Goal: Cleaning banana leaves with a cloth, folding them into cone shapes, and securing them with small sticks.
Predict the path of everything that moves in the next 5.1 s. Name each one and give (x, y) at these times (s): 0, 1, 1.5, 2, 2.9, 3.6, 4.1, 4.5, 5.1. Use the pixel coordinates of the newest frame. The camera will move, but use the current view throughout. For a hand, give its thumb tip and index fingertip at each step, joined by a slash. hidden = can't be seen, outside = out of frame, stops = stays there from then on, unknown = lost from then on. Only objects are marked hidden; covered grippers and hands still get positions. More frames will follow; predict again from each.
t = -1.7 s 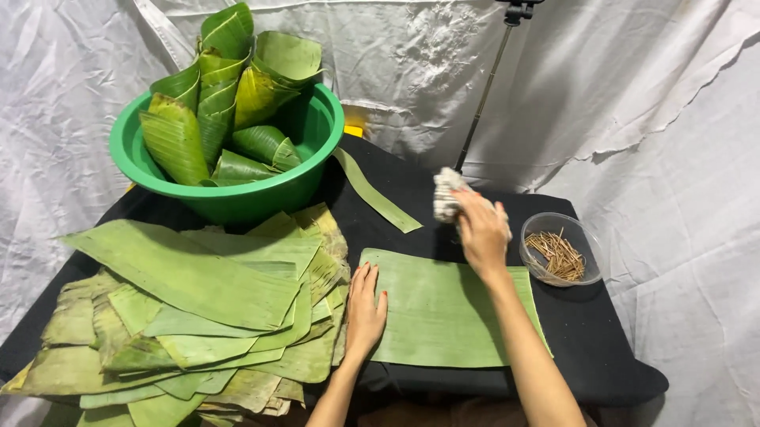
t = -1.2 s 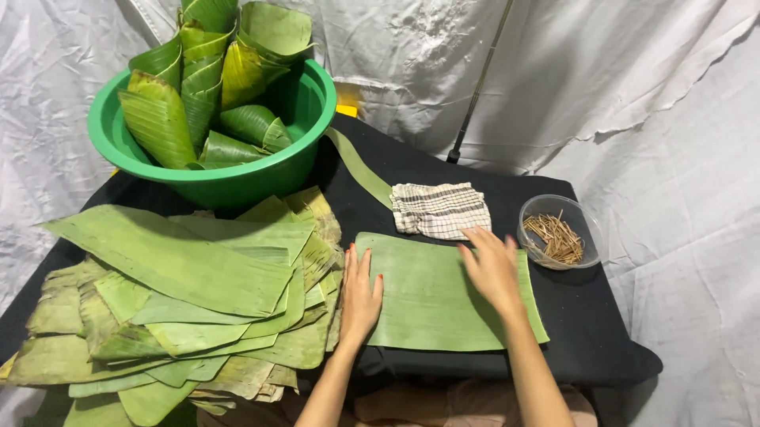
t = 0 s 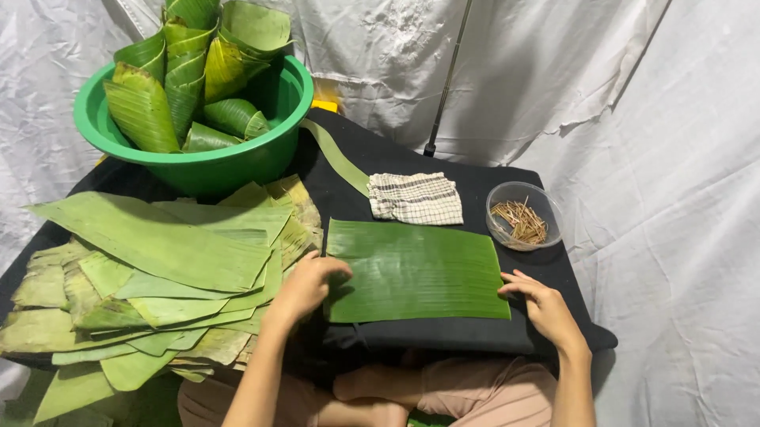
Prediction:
white checkered cloth: (416, 198) (382, 212) (429, 261) (393, 265) (442, 263) (430, 269) (429, 280) (399, 202) (413, 182)
left hand: (319, 286)/(349, 275) (340, 274)/(339, 248) (336, 276)/(335, 245) (336, 279)/(337, 248) (353, 273)/(341, 248) (365, 277)/(348, 250) (360, 278)/(345, 250) (363, 278)/(351, 252) (376, 280)/(355, 250)
right hand: (528, 295)/(499, 293) (415, 229)/(408, 218) (390, 258)/(399, 236) (354, 269)/(355, 248) (400, 262)/(412, 240) (386, 271)/(400, 246) (382, 293)/(395, 258) (407, 216)/(402, 200) (447, 247)/(448, 232)

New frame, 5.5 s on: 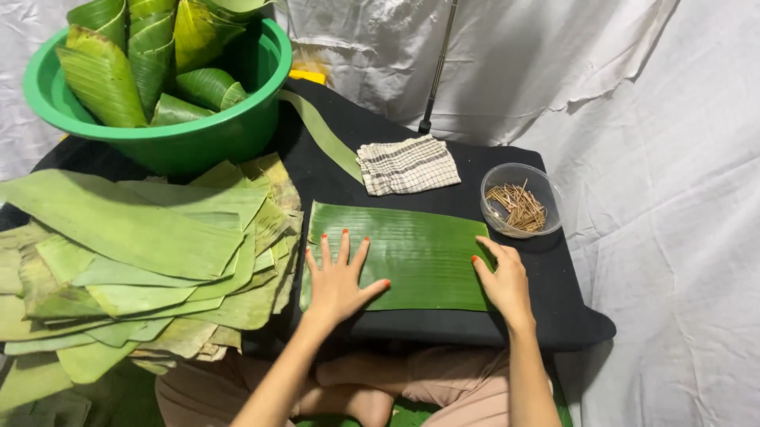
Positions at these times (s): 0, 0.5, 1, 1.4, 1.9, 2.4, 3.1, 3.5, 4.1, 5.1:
rectangular banana leaf piece: (401, 259) (399, 261) (437, 269) (441, 279) (444, 277) (387, 203) (389, 194) (401, 221) (377, 203) (405, 227)
left hand: (388, 282)/(366, 242) (317, 251)/(329, 234) (324, 258)/(351, 230) (324, 256)/(348, 230) (322, 267)/(356, 229) (307, 190)/(307, 196) (321, 206)/(301, 153) (314, 209)/(311, 207) (268, 232)/(302, 168) (336, 214)/(327, 215)
right hand: (477, 262)/(477, 239) (484, 270)/(482, 251) (526, 256)/(529, 239) (518, 270)/(526, 253) (531, 251)/(514, 246) (466, 202)/(468, 190) (457, 213)/(458, 206) (449, 218)/(444, 210) (459, 218)/(454, 209) (472, 211)/(462, 203)

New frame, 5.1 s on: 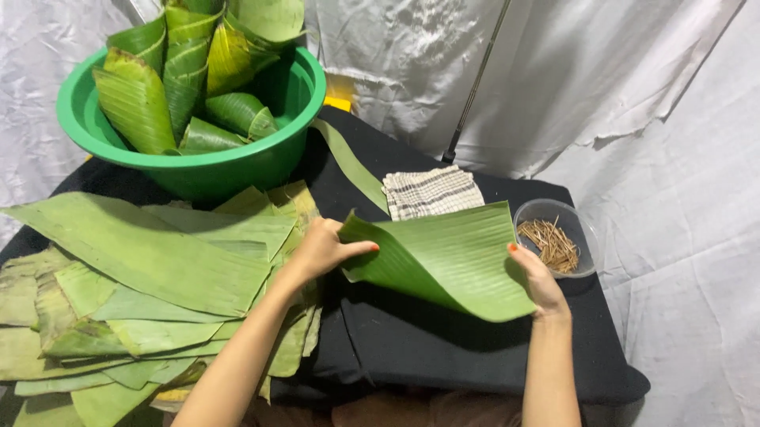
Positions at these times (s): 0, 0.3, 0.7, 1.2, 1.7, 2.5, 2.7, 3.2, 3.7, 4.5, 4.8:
rectangular banana leaf piece: (439, 261) (442, 273) (396, 264) (376, 263) (395, 247) (390, 240) (385, 235) (392, 242) (387, 239) (381, 234) (371, 240)
left hand: (372, 247)/(362, 246) (390, 257)/(376, 254) (373, 247)/(352, 250) (373, 239)/(359, 245) (347, 221)/(341, 180) (357, 211)/(349, 205) (357, 209)/(348, 205) (356, 203)/(345, 204) (376, 225)/(369, 223) (371, 216)/(370, 233) (365, 212)/(372, 229)
right hand: (508, 247)/(497, 237) (495, 257)/(477, 236) (380, 311)/(386, 265) (368, 296)/(387, 224) (395, 264)/(414, 214) (455, 277)/(413, 212) (436, 279)/(428, 205) (427, 254)/(420, 215) (385, 265)/(417, 212) (373, 276)/(413, 220) (375, 277)/(382, 230)

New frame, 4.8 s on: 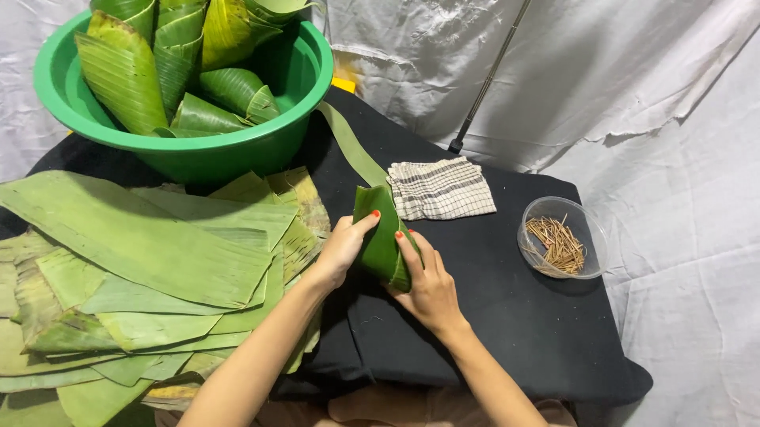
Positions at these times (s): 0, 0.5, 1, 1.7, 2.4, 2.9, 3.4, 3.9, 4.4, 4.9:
rectangular banana leaf piece: (384, 241) (399, 220) (401, 225) (406, 221) (411, 216) (405, 218) (400, 215) stops
left hand: (379, 211)/(386, 230) (397, 243)/(390, 249) (406, 251)/(401, 247) (393, 222)/(385, 255) (400, 238)/(399, 245) (400, 233)/(405, 244) (397, 238)/(399, 230) (397, 237)/(398, 222) (397, 241)/(393, 227) (394, 234)/(390, 223)
right hand: (385, 279)/(397, 232) (408, 266)/(423, 220) (403, 255)/(418, 233) (416, 264)/(434, 238) (418, 263)/(435, 239) (436, 255)/(444, 232) (414, 262)/(429, 231) (419, 260)/(431, 241) (426, 251)/(429, 229) (456, 243)/(451, 237)

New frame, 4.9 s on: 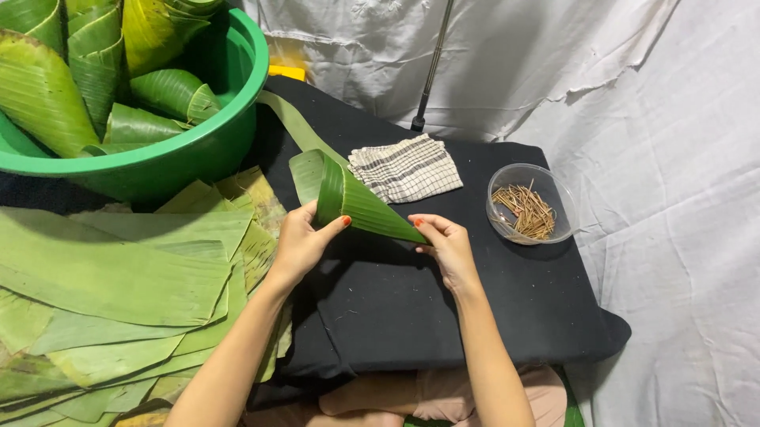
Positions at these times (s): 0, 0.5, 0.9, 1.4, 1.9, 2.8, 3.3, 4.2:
rectangular banana leaf piece: (353, 202) (411, 170) (486, 184) (474, 177) (458, 175) (463, 176) (465, 176) (370, 208)
left hand: (348, 223)/(343, 211) (414, 200)/(409, 188) (487, 197)/(479, 188) (474, 194)/(466, 186) (460, 191)/(451, 182) (462, 191)/(454, 182) (465, 193)/(457, 183) (383, 235)/(376, 226)
right hand: (416, 223)/(412, 217) (480, 207)/(472, 202) (547, 212)/(539, 207) (564, 218)/(555, 212) (496, 216)/(498, 214) (512, 213)/(511, 217) (521, 222)/(514, 217) (408, 239)/(414, 233)

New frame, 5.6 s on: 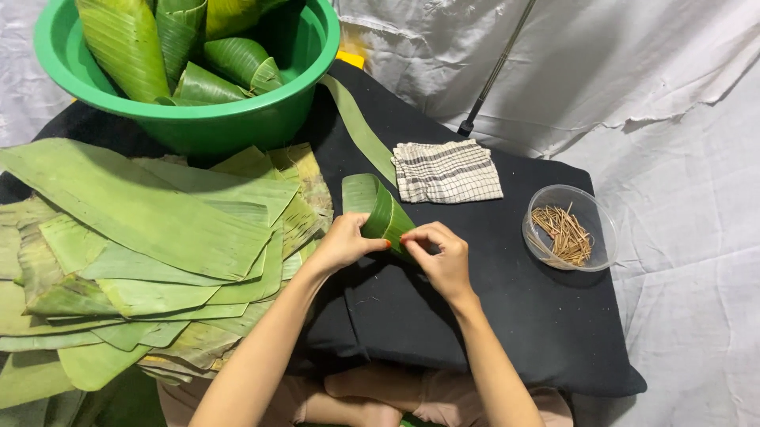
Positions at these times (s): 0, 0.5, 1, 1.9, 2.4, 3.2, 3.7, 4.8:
rectangular banana leaf piece: (382, 217) (386, 219) (386, 221) (386, 216) (390, 192) (379, 205) (374, 186) (390, 205)
small wooden stick: (398, 240) (406, 237) (403, 239) (403, 235) (406, 213) (399, 212) hidden hidden
left hand: (392, 248)/(386, 237) (396, 247)/(390, 240) (394, 250)/(393, 239) (385, 238)/(391, 225) (392, 210)/(337, 163) (387, 208)/(366, 186) (389, 210)/(360, 183) (396, 221)/(373, 187)
right hand: (407, 241)/(404, 240) (413, 234)/(409, 237) (408, 239)/(406, 242) (409, 238)/(411, 227) (406, 239)/(415, 209) (414, 245)/(404, 223) (412, 243)/(415, 214) (399, 247)/(421, 208)

